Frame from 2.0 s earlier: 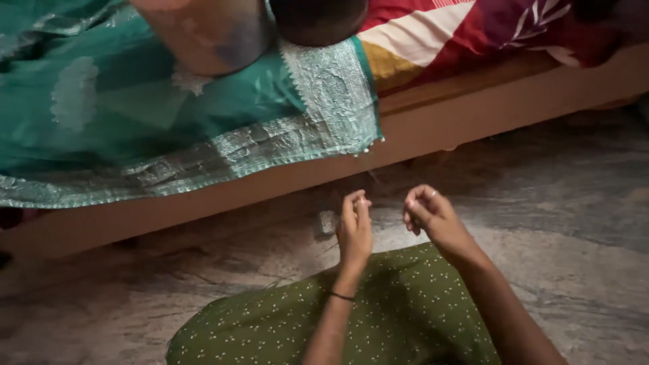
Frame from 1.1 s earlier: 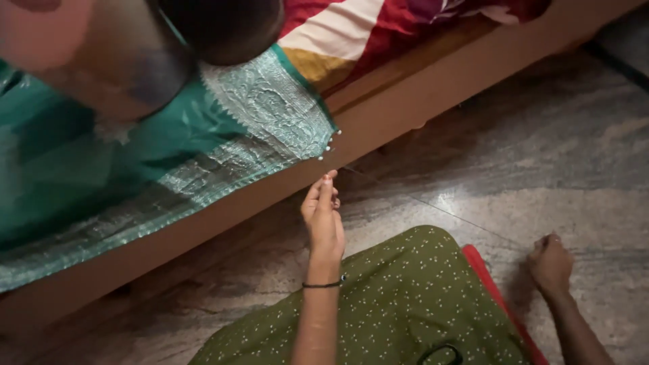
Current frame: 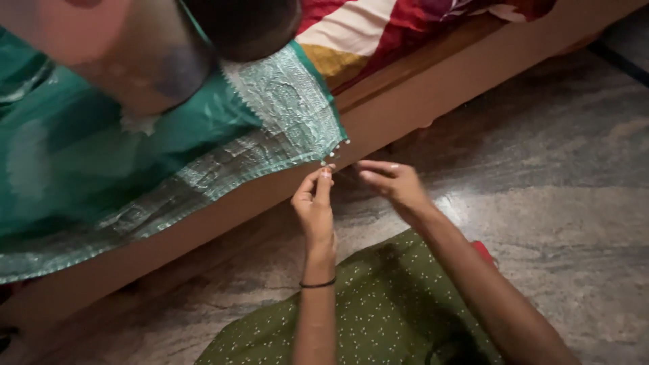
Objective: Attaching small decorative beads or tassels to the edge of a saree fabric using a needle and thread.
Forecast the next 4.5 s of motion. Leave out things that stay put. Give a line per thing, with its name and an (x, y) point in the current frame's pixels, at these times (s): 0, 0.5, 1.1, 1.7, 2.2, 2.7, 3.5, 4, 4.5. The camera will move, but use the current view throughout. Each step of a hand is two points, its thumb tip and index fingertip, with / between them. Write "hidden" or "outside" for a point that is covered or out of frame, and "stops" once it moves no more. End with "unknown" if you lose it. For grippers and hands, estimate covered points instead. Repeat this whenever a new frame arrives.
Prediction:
needle with green thread: (356, 167) (455, 193) (540, 248) (554, 273) (536, 236) (362, 221) (335, 231) (343, 245) (440, 232)
small white bead: (323, 163) (323, 163) (340, 160) (339, 163) (319, 184) (338, 242) (331, 250) (340, 253) (346, 235)
left hand: (325, 172)/(330, 166) (339, 180)/(346, 174) (338, 166)/(345, 159) (335, 168)/(341, 161) (320, 195)/(321, 187) (340, 238)/(335, 238) (335, 247)/(329, 245) (337, 247)/(335, 244) (323, 238)/(323, 233)
right hand: (371, 176)/(365, 166) (461, 194)/(456, 196) (546, 248)/(550, 249) (554, 278)/(566, 287) (533, 237)/(537, 235) (373, 219)/(365, 212) (345, 229)/(339, 226) (360, 262)/(347, 252) (448, 275)/(437, 270)

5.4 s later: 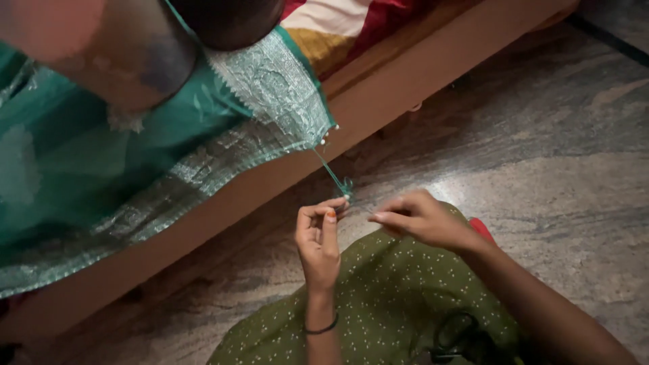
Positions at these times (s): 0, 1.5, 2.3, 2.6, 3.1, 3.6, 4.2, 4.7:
needle with green thread: (369, 216) (428, 291) (324, 179) (323, 174) (318, 166) (323, 160) (333, 156) (322, 161)
small white bead: (347, 198) (323, 160) (318, 173) (313, 167) (317, 162) hidden hidden hidden
left hand: (331, 212)/(332, 210) (325, 166)/(326, 162) (318, 189)/(323, 189) (305, 182)/(313, 186) (303, 161)/(321, 173) (315, 160)/(320, 165) (331, 162)/(328, 154) (313, 162)/(319, 162)
right hand: (382, 216)/(376, 212) (439, 297)/(444, 297) (331, 180)/(327, 179) (334, 182)/(334, 172) (329, 184)/(324, 174) (330, 165)/(330, 161) (342, 149)/(342, 152) (331, 161)/(327, 156)

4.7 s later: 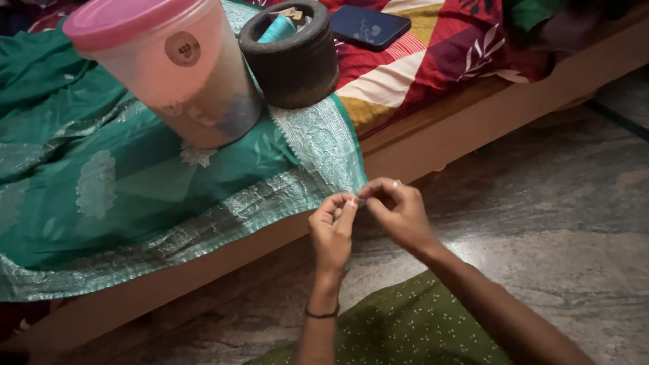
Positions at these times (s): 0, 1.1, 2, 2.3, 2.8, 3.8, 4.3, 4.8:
needle with green thread: (359, 200) (349, 212) (356, 212) (358, 208) (362, 203) (354, 209) (347, 213) (356, 215)
left hand: (351, 200)/(356, 200) (350, 219)/(347, 216) (343, 211)/(352, 218) (351, 204)/(356, 213) (358, 208)/(357, 198) (351, 215)/(346, 205) (343, 217)/(344, 219) (353, 216)/(353, 221)
right hand: (368, 200)/(364, 195) (370, 195)/(366, 200) (364, 230)/(364, 226) (367, 222)/(357, 214) (369, 200)/(365, 200) (369, 208)/(369, 206) (365, 194)/(360, 198) (357, 194)/(356, 200)

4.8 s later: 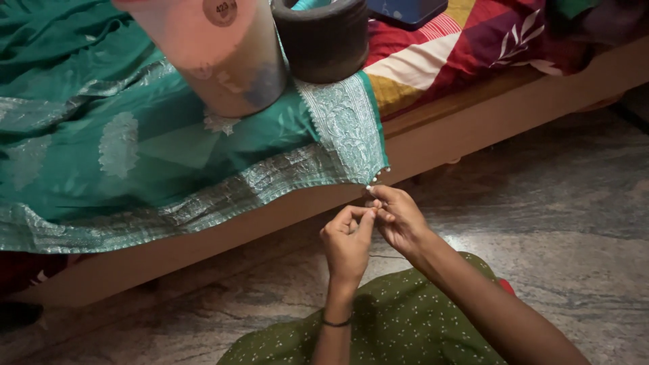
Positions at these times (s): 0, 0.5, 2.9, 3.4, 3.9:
black-handled scissors: hidden hidden hidden (476, 244) (460, 226)
needle with green thread: (372, 209) (379, 202) hidden hidden (449, 257)
left hand: (371, 210)/(371, 214) (373, 208)/(372, 213) (361, 204)/(364, 201) (364, 204)/(365, 202) (365, 207)/(366, 208)

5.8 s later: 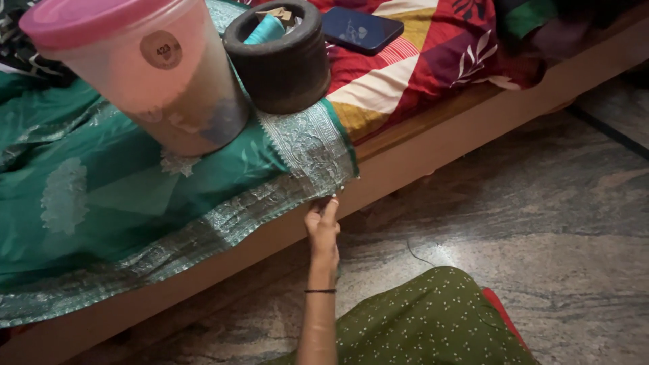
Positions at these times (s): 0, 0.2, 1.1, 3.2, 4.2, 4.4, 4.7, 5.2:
needle with green thread: (416, 254) (416, 254) (443, 258) (461, 228) (388, 242) (388, 241) (384, 239) (359, 243)
left hand: (333, 201)/(335, 201) (337, 205)/(336, 207) (216, 329)/(213, 329) (198, 348)/(194, 340) (324, 241)/(324, 247) (324, 242)/(325, 247) (331, 236)/(328, 235) (348, 248)/(352, 244)

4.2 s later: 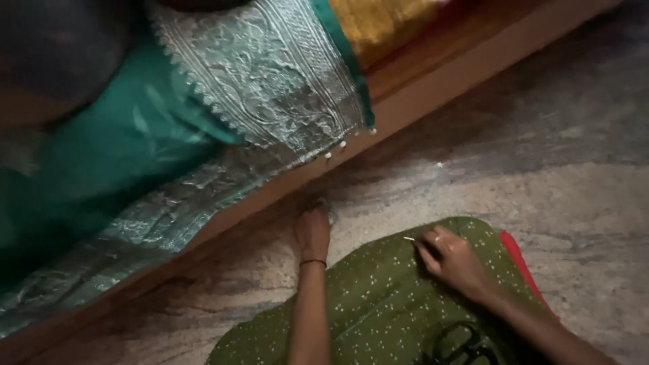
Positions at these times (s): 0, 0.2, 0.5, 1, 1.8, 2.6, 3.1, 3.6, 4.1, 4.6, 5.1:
needle with green thread: (411, 239) (412, 238) (407, 235) (376, 256) (369, 302) (374, 262) (357, 219) (346, 208) (328, 221) (329, 228) (327, 227)
small white bead: hidden hidden hidden (365, 248) (364, 296) (365, 280) (328, 224) (327, 230) hidden hidden hidden
left hand: (323, 211)/(322, 217) (323, 212)/(324, 217) (332, 214)/(329, 212) (356, 251)/(362, 244) (361, 304)/(351, 272) (365, 281)/(355, 256) (319, 202)/(317, 196) (321, 201)/(317, 195) (316, 228)/(321, 233) (315, 230)/(318, 234) (308, 233)/(317, 234)
right hand: (422, 250)/(422, 238) (421, 248)/(424, 239) (419, 245)/(416, 233) (390, 264)/(385, 256) (377, 306)/(373, 296) (390, 250)/(384, 247) (383, 211)/(378, 187) (357, 215)/(353, 206) (337, 223)/(331, 212) (336, 229)/(333, 220) (338, 234)/(333, 226)

